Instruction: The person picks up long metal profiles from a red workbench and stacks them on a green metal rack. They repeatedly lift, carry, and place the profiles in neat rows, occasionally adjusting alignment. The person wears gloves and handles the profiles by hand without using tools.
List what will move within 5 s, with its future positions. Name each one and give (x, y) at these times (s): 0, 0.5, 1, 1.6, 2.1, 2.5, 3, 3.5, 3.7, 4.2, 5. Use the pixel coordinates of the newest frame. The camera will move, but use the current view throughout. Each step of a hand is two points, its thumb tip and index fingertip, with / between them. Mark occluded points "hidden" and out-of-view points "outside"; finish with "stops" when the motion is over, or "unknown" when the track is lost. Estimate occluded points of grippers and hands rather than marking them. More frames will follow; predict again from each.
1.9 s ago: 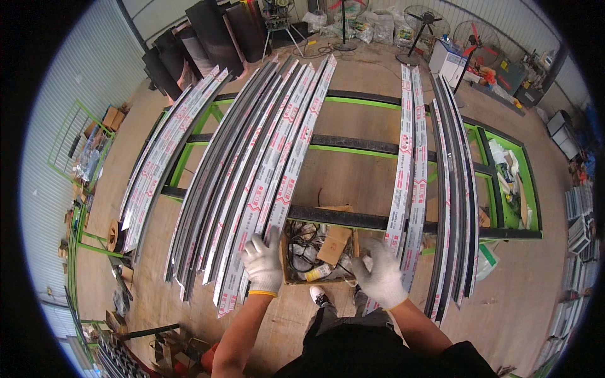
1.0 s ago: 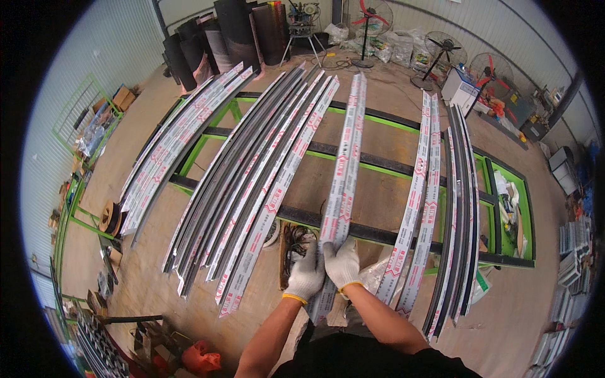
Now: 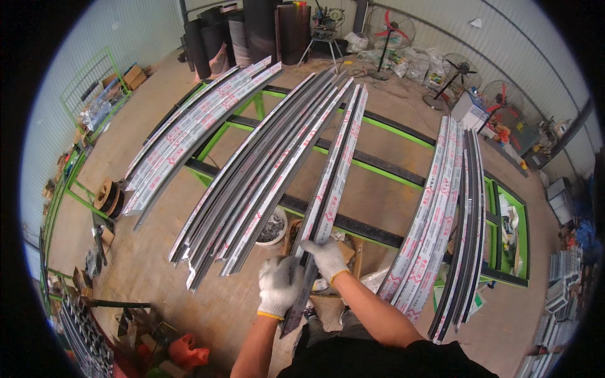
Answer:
long gray profile with white film: (325, 180) (318, 187) (328, 188) (338, 188) (338, 188) (338, 188) (338, 188) (338, 188) (338, 188) hidden hidden
long white film-covered profile: (339, 183) (349, 195) (343, 192) (350, 195) stops
long gray profile with white edge: (233, 159) (233, 159) (233, 159) (244, 154) (230, 146) (213, 156) (213, 153) (357, 192) (389, 206) (398, 212) hidden
bundle of long metal profiles: (456, 217) (456, 217) (456, 217) (456, 217) (456, 217) (456, 217) (456, 217) (456, 217) (448, 232) (433, 235) (412, 216)
left hand: (301, 269)/(292, 255) (290, 258)/(300, 269) (259, 244)/(236, 226) (202, 220)/(196, 220) (182, 210)/(173, 206) (166, 218)/(157, 208) (163, 237)/(166, 226) (332, 262)/(328, 247) (367, 269)/(360, 257) (397, 277)/(383, 254) (412, 209)/(401, 204)
right hand: (302, 242)/(308, 241) (331, 244)/(328, 242) (313, 244)/(344, 229) (294, 243)/(307, 224) (247, 259)/(257, 246) (226, 271)/(230, 259) (246, 282)/(252, 269) (440, 302)/(449, 292) (468, 299)/(483, 295) (440, 295)/(462, 284) (455, 232)/(444, 228)

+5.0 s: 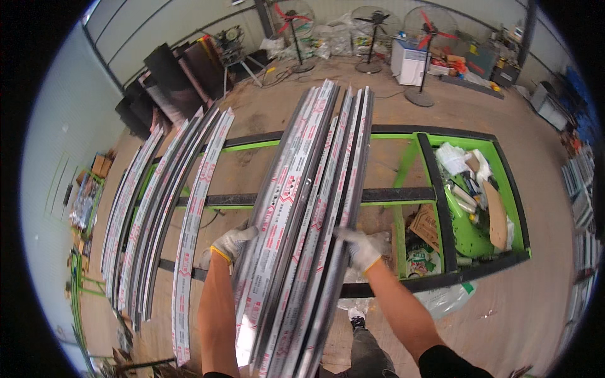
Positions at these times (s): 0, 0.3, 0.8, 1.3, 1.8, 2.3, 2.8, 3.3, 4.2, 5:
bundle of long metal profiles: (299, 222) (291, 229) (295, 233) (226, 285) hidden hidden (96, 367) (85, 339) (83, 334) (90, 334)
left hand: (257, 227)/(262, 220) (281, 255)/(279, 221) (295, 288)/(265, 234) outside/(159, 298) unknown
right hand: (336, 233)/(327, 228) (304, 255)/(296, 247) (311, 276)/(301, 262) (260, 352)/(252, 320) unknown

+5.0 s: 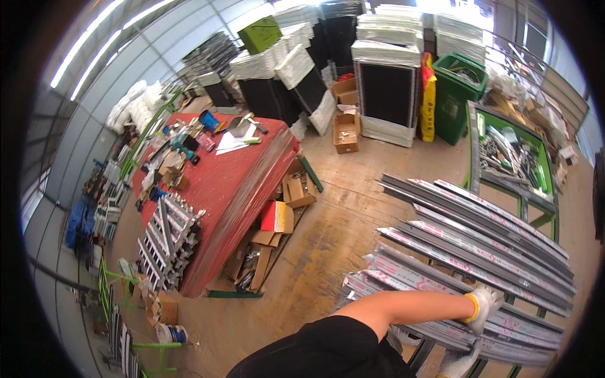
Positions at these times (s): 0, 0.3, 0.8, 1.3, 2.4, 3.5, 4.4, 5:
bundle of long metal profiles: (454, 317) (458, 302) (447, 300) stops
long white profile with red logos: hidden hidden hidden hidden (388, 343) (419, 348) (420, 347) hidden
left hand: (476, 333)/(496, 301) (462, 318)/(483, 289) (422, 327)/(438, 308) (363, 322)/(371, 304) (355, 312)/(359, 297) (350, 300)/(348, 281) (344, 303)/(342, 293) (307, 270)/(312, 260)
right hand: (479, 341)/(474, 331) (477, 347)/(471, 337) (469, 353)/(463, 346) (470, 352)/(465, 346) (470, 353)/(470, 349) (462, 361)/(459, 365) (469, 359)/(467, 360) (477, 338)/(486, 344)

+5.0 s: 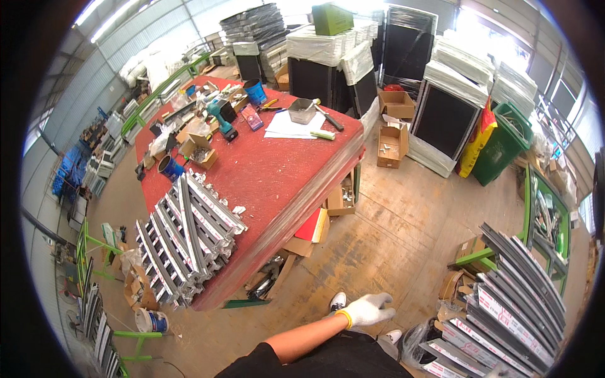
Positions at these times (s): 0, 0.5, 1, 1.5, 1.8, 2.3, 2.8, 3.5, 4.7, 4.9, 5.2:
short mitered profile with printed film: hidden hidden hidden hidden (547, 256) (552, 257) (557, 241) (560, 233) (560, 227) (556, 231) (555, 231)
short white mitered profile: hidden hidden hidden hidden (541, 266) (541, 266) (545, 262) (545, 262) (551, 254) (546, 259) (541, 263)
left hand: (394, 313)/(388, 299) (388, 264)/(382, 258) (429, 215)/(421, 210) (463, 200)/(460, 200) (491, 218)/(488, 219) (509, 255)/(504, 250) (512, 237)/(509, 241) (517, 226)/(513, 229) (518, 220)/(513, 232) (514, 224)/(510, 232) (512, 222)/(510, 231)
right hand: (497, 368)/(501, 372) (510, 300)/(516, 303) (513, 256)/(516, 255) (505, 239)/(506, 244) (498, 237)/(498, 247) (496, 233)/(494, 243) (503, 228)/(495, 246) (504, 237)/(497, 249) (512, 230)/(514, 244) (502, 232)/(500, 244) (499, 229)/(490, 241)

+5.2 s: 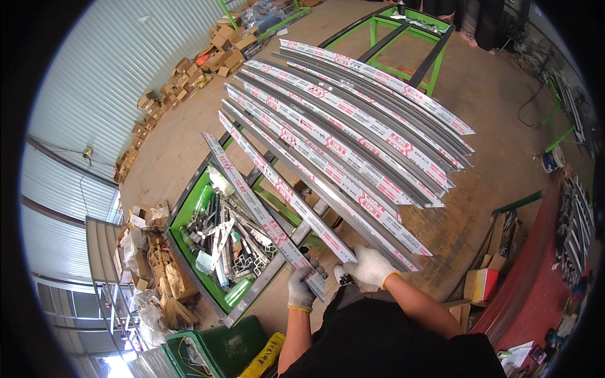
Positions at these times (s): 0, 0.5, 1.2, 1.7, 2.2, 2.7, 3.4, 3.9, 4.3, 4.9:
short mitered profile with printed film: (260, 215) (273, 219) (360, 158) (404, 107) (447, 63) (362, 51) (391, 57) (401, 52) stops
short white mitered profile: (284, 187) (306, 162) (405, 62) (383, 63) (393, 59) stops
mitered profile with red-printed film: hidden hidden hidden hidden hidden (400, 102) (400, 102) (400, 102) (400, 102) (387, 101)
left hand: (307, 267)/(307, 256) (321, 283)/(315, 269) (410, 250)/(397, 233) (463, 194)/(444, 180) (493, 200)/(486, 203) (467, 240)/(462, 229) (449, 210)/(434, 222) (448, 173)/(443, 175) (439, 166)/(434, 173) (427, 182)/(417, 182)
right hand: (346, 265)/(356, 255) (391, 253)/(392, 244) (454, 111)/(452, 111) (436, 99)/(430, 95) (418, 48)/(413, 40) (420, 57)/(419, 51) (404, 67)/(407, 68) (411, 70)/(410, 67) (430, 127)/(422, 122) (442, 128)/(430, 126)

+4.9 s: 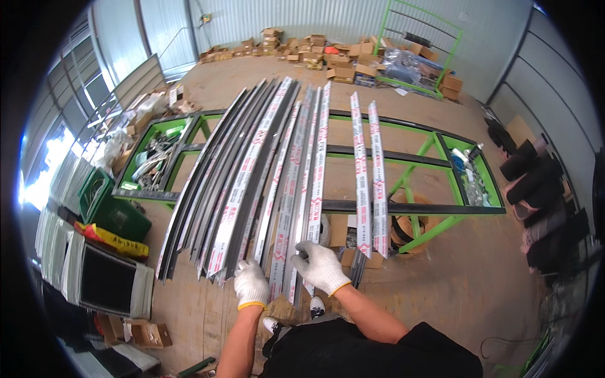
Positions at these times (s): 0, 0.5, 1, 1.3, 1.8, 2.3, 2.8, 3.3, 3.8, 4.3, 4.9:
mitered profile with red-printed film: (280, 189) (278, 192) (283, 183) (290, 192) (349, 170) (342, 170) (327, 165) stops
long gray profile with printed film: (191, 180) (191, 180) (191, 180) (191, 180) (191, 180) (191, 180) (182, 174) (175, 182) (171, 174) (170, 172) (151, 168)
short narrow white-edged profile: hidden hidden hidden hidden hidden hidden (176, 162) (176, 162) (196, 159) (194, 163) (185, 165)
left hand: (255, 275)/(250, 266) (259, 278)/(260, 274) (220, 316)/(216, 306) (122, 294)/(105, 269) (205, 293)/(181, 278) (163, 270)/(149, 262) (179, 261)/(181, 261) (167, 245)/(183, 256) (169, 248)/(175, 251) (170, 247)/(175, 248) (149, 255)/(149, 254)
right hand: (295, 257)/(300, 247) (321, 253)/(324, 244) (289, 172)/(276, 154) (354, 182)/(367, 169) (344, 179)/(353, 187) (344, 183)/(351, 185) (197, 226)/(206, 227) (191, 229)/(199, 221) (200, 229)/(209, 221) (196, 247)/(212, 236) (170, 237)/(181, 222)

